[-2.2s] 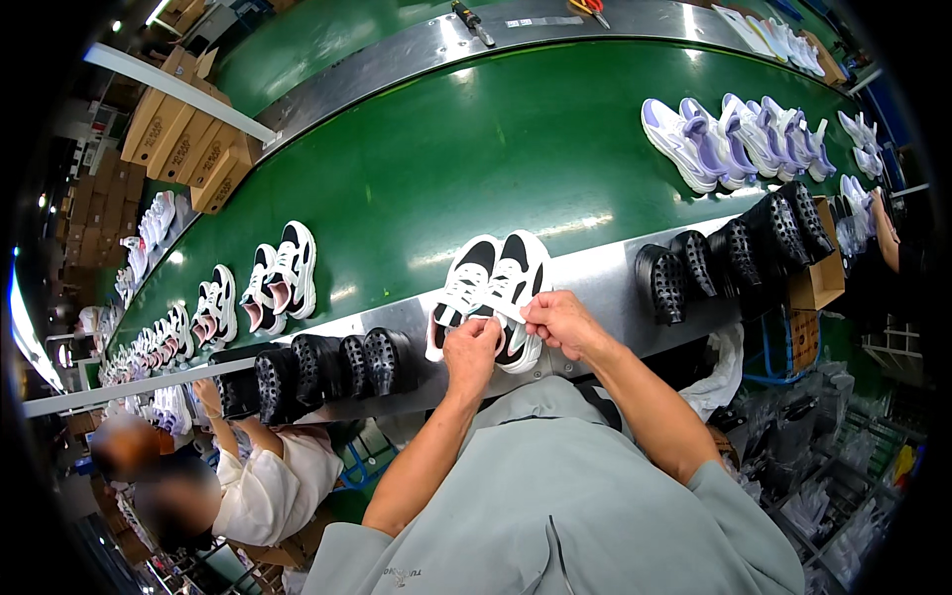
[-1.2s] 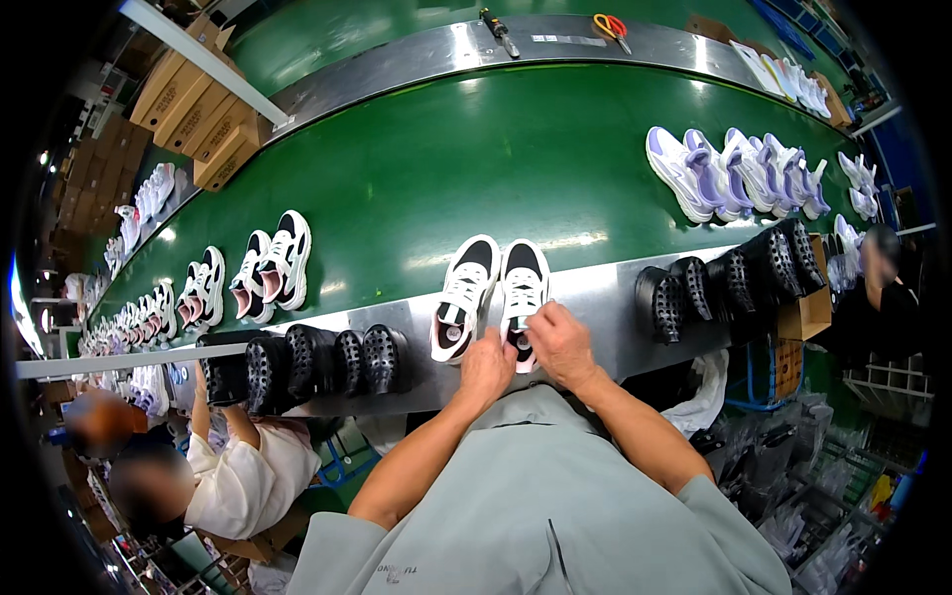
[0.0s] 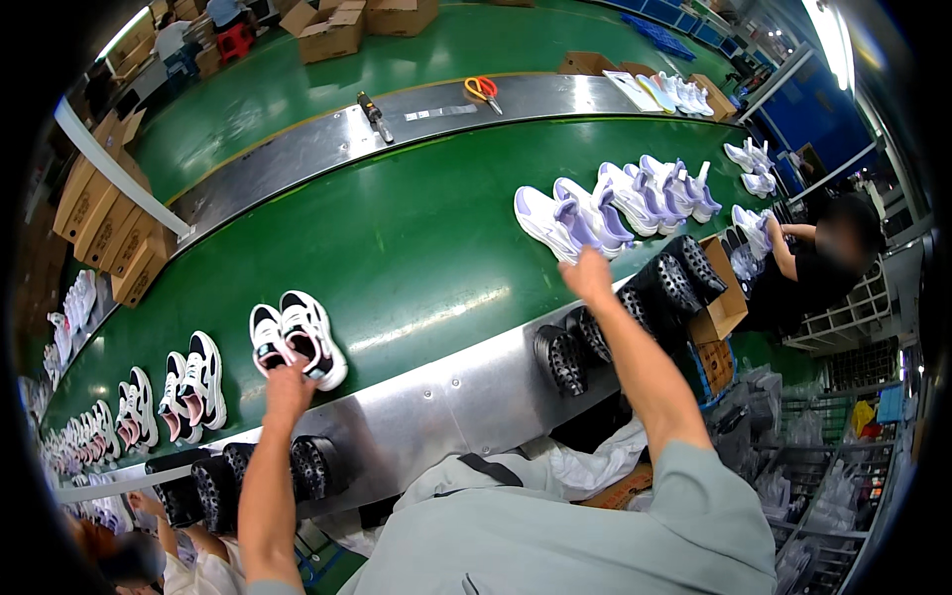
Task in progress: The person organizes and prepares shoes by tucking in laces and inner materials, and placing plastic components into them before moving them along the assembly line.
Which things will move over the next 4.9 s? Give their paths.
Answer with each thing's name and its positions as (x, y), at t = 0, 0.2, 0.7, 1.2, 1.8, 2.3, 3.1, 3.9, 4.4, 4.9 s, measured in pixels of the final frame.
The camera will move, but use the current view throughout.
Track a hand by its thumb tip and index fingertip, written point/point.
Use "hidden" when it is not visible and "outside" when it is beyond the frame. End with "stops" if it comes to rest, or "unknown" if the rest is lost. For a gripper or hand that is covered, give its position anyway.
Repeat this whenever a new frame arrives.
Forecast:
black and white sneaker: (271, 339) (253, 349) stops
black and white sneaker: (311, 338) (286, 340) stops
white and lavender sneaker: (550, 226) (552, 229) (450, 240) (379, 407) (400, 442) (373, 431) stops
white and lavender sneaker: (591, 217) (584, 212) (496, 228) (422, 376) (449, 391) (441, 390) (461, 365) (457, 391) (447, 399) (447, 399)
black perforated plastic shoe insert: hidden hidden hidden hidden (635, 318) (472, 415) (476, 376) hidden hidden hidden
black perforated plastic shoe insert: hidden hidden hidden hidden hidden hidden hidden (219, 488) (313, 461) (417, 460)
black perforated plastic shoe insert: hidden hidden hidden hidden hidden hidden hidden hidden (341, 443) (427, 458)
left hand: (321, 388)/(308, 367) (304, 411)/(290, 379) (368, 438)/(361, 424) (411, 389)/(375, 343) (432, 383)/(417, 376) (443, 377)/(433, 373) (459, 409)/(442, 371) (270, 489)/(250, 490) (355, 483)/(323, 475) (407, 421)/(406, 413)
right hand: (560, 268)/(579, 261) (584, 249)/(611, 234) (485, 241)/(491, 233) (424, 408)/(427, 392) (636, 341)/(659, 338) (487, 427)/(510, 425) (484, 382)/(496, 361) (478, 437)/(501, 429) (372, 440)/(372, 435) (441, 478)/(454, 428)

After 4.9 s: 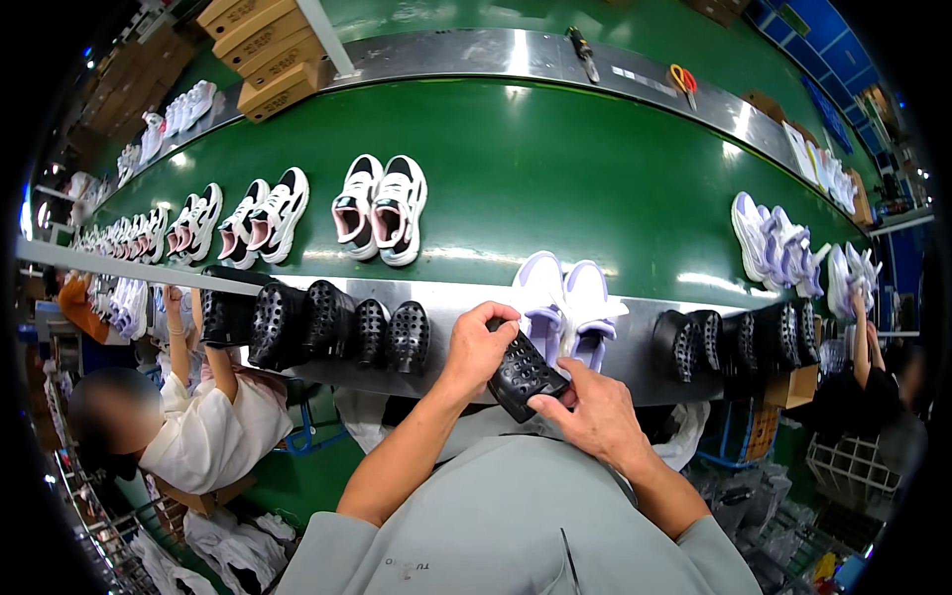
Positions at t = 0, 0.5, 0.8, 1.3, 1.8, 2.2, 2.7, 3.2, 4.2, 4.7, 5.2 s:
white and lavender sneaker: (538, 302) (538, 302) (538, 302) (538, 302) (538, 302) (538, 302) (538, 302) (538, 302) (538, 302) (558, 310) (539, 305)
black perforated plastic shoe insert: (524, 372) (535, 337) (620, 317) (633, 339) (599, 325) (568, 337) (555, 345) (566, 341) (541, 358) (567, 391) (541, 338)
black perforated plastic shoe insert: (519, 376) (527, 340) (504, 319) (479, 305) (384, 312) (273, 319) (286, 313) stops
left hand: (519, 331)/(520, 323) (498, 342)/(516, 348) (472, 318)/(491, 323) (499, 333)/(480, 304) (397, 350)/(387, 323) (278, 356)/(264, 335) (345, 340)/(336, 316) (298, 347)/(256, 329) (328, 332)/(301, 312) (543, 324)/(539, 298) (548, 320)/(553, 312)
right hand: (535, 400)/(564, 357) (536, 373)/(561, 350) (619, 349)/(630, 330) (645, 368)/(632, 356) (623, 359)/(612, 334) (595, 364)/(590, 337) (582, 372)/(579, 349) (590, 369)/(587, 348) (557, 385)/(565, 355) (570, 407)/(585, 402) (548, 355)/(554, 341)

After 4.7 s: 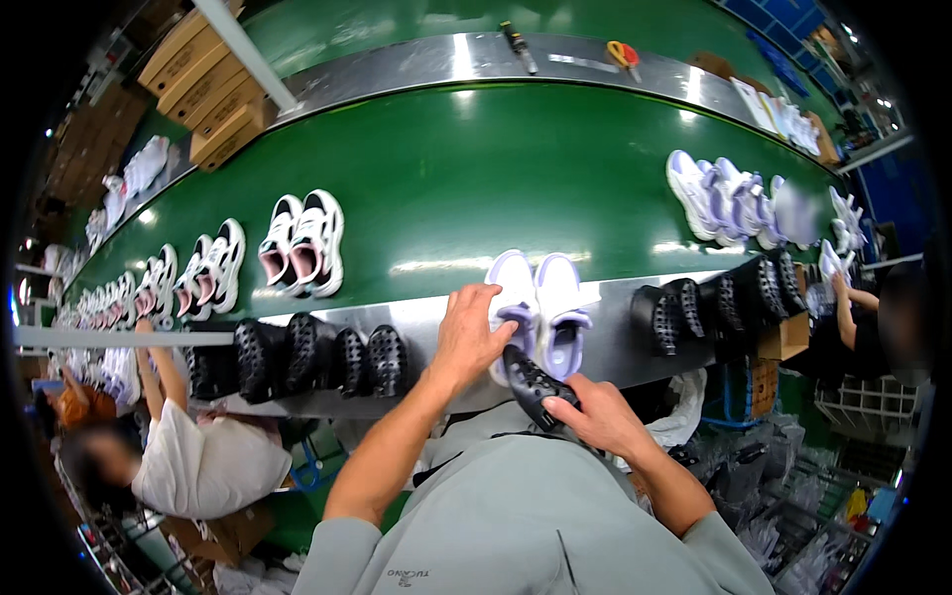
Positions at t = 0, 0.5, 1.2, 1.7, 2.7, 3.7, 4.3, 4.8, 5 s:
white and lavender sneaker: (512, 308) (488, 304) (504, 311) (505, 321) (501, 327) (476, 329) (495, 366) (486, 320) (492, 318)
black perforated plastic shoe insert: (537, 388) (504, 335) (511, 324) hidden hidden hidden hidden hidden hidden
left hand: (505, 323)/(495, 297) (511, 316)/(516, 307) (501, 345)/(480, 299) (485, 343)/(476, 313) (486, 369)/(476, 341) (446, 330)/(479, 291) (452, 401)/(449, 369) (472, 375)/(463, 355) (480, 371)/(462, 352)
right hand: (546, 403)/(563, 393) (519, 351)/(523, 336) (516, 336)/(539, 329) (515, 344)/(500, 335) (524, 327)/(517, 320) (511, 347)/(519, 346) (522, 347)/(535, 347) (493, 357)/(495, 354) (523, 355)/(527, 346)

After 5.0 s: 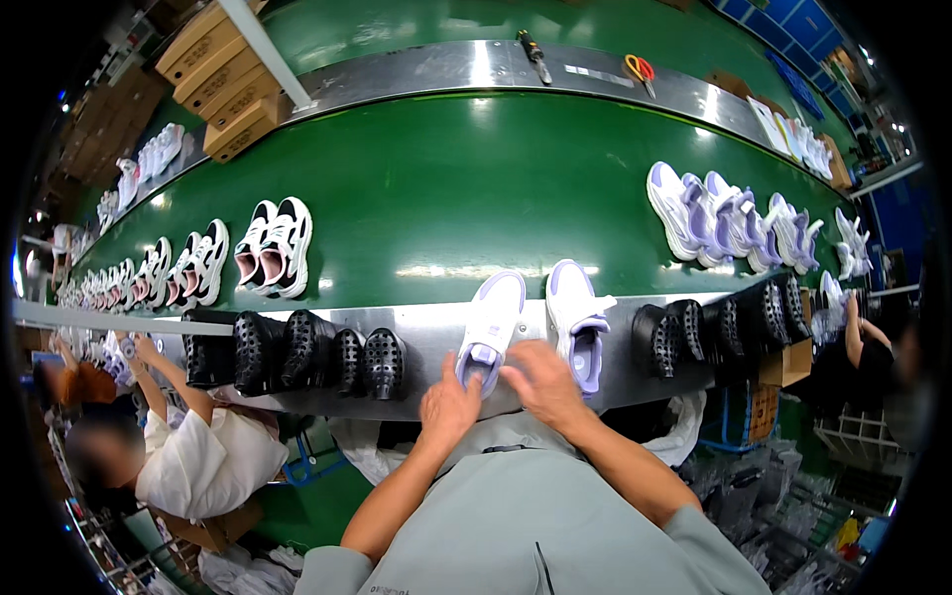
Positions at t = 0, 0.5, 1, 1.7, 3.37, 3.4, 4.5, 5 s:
white and lavender sneaker: (489, 329) (492, 325) (492, 325) (492, 325) (492, 325) (492, 325) (469, 320) (388, 227)
white and lavender sneaker: (576, 323) (575, 324) (584, 328) (573, 323) (546, 325) (545, 324) (515, 322) (434, 235)
white and lavender sneaker: (705, 220) (705, 220) (705, 220) (705, 220) (705, 220) (705, 220) (705, 220) (689, 210)
left hand: (473, 382)/(457, 361) (530, 357)/(525, 345) (528, 354)/(526, 338) (544, 369)/(550, 358) (532, 355)/(523, 363) (535, 361)/(526, 366) (497, 397)/(515, 367) (424, 283)/(420, 262)
right hand: (518, 369)/(522, 360) (569, 347)/(588, 318) (559, 364)/(575, 352) (548, 364)/(559, 369) (543, 355)/(548, 369) (544, 357)/(550, 370) (534, 358)/(543, 354) (657, 266)/(665, 231)

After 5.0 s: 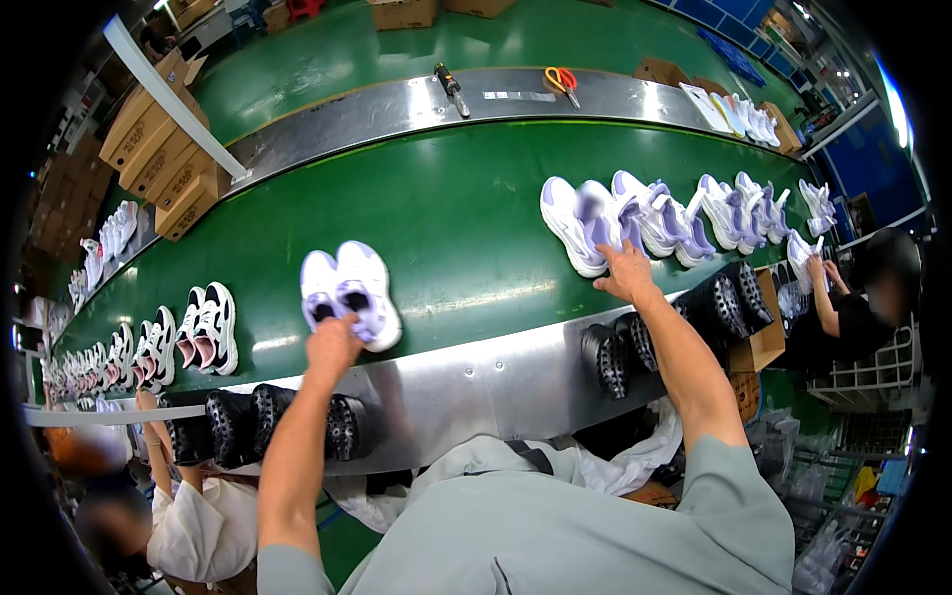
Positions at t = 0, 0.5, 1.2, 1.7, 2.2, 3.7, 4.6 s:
white and lavender sneaker: (323, 295) (281, 306) stops
white and lavender sneaker: (366, 296) (315, 295) stops
white and lavender sneaker: (573, 226) (526, 247) (431, 389) stops
white and lavender sneaker: (611, 223) (570, 243) (471, 374) (472, 369) (497, 359) (519, 366) (526, 363)
black perforated plastic shoe insert: hidden hidden hidden (605, 377) (508, 381) hidden hidden
left hand: (362, 344)/(356, 324) (404, 362)/(388, 331) (429, 386)/(417, 334) (469, 368)/(451, 362) (500, 366)/(499, 357) (298, 437)/(275, 433) (465, 394)/(461, 381)
right hand: (597, 284)/(599, 247) (543, 288)/(553, 276) (688, 361)/(716, 356) (620, 402)/(635, 399) (507, 401)/(527, 396) (533, 415)/(545, 414) (467, 446)/(476, 433)

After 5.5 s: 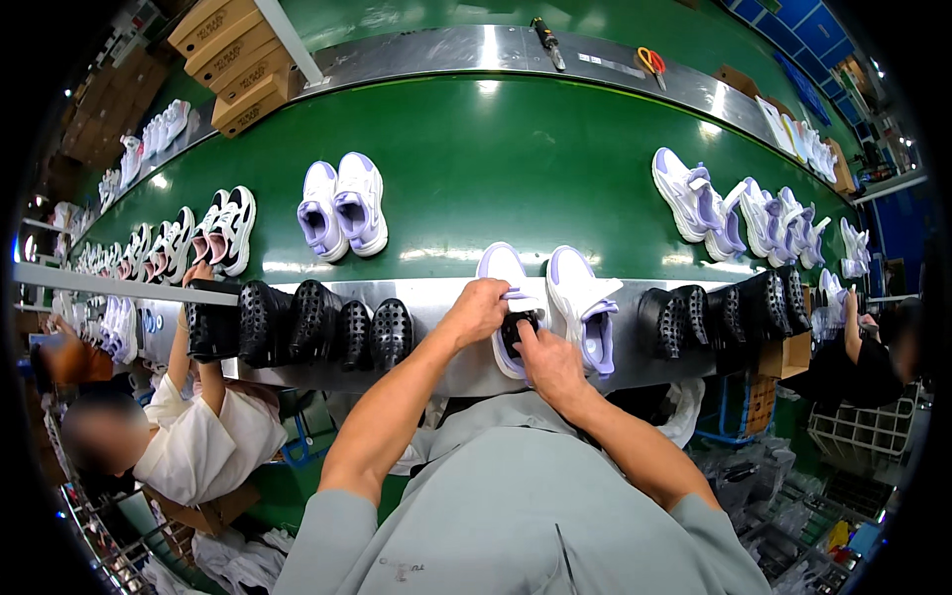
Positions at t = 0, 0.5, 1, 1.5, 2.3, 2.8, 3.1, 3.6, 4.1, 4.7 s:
white and lavender sneaker: (507, 305) (506, 303) (512, 310) (518, 320) (507, 316) (501, 325) (510, 327) (505, 308) stops
left hand: (506, 305)/(507, 300) (504, 336)/(491, 303) (499, 339)/(501, 314) (522, 370)/(527, 355) (472, 320)/(505, 279) (490, 318)/(535, 275) (485, 330)/(507, 277) (488, 348)/(475, 327) (506, 356)/(497, 341) (542, 336)/(536, 330)
right hand: (516, 349)/(526, 331) (533, 311)/(537, 279) (530, 322)/(522, 306) (541, 323)/(538, 309) (541, 327)/(546, 321) (521, 335)/(532, 331) (515, 321)/(529, 314) (506, 345)/(510, 331) (603, 342)/(616, 332) (566, 345)/(565, 328)

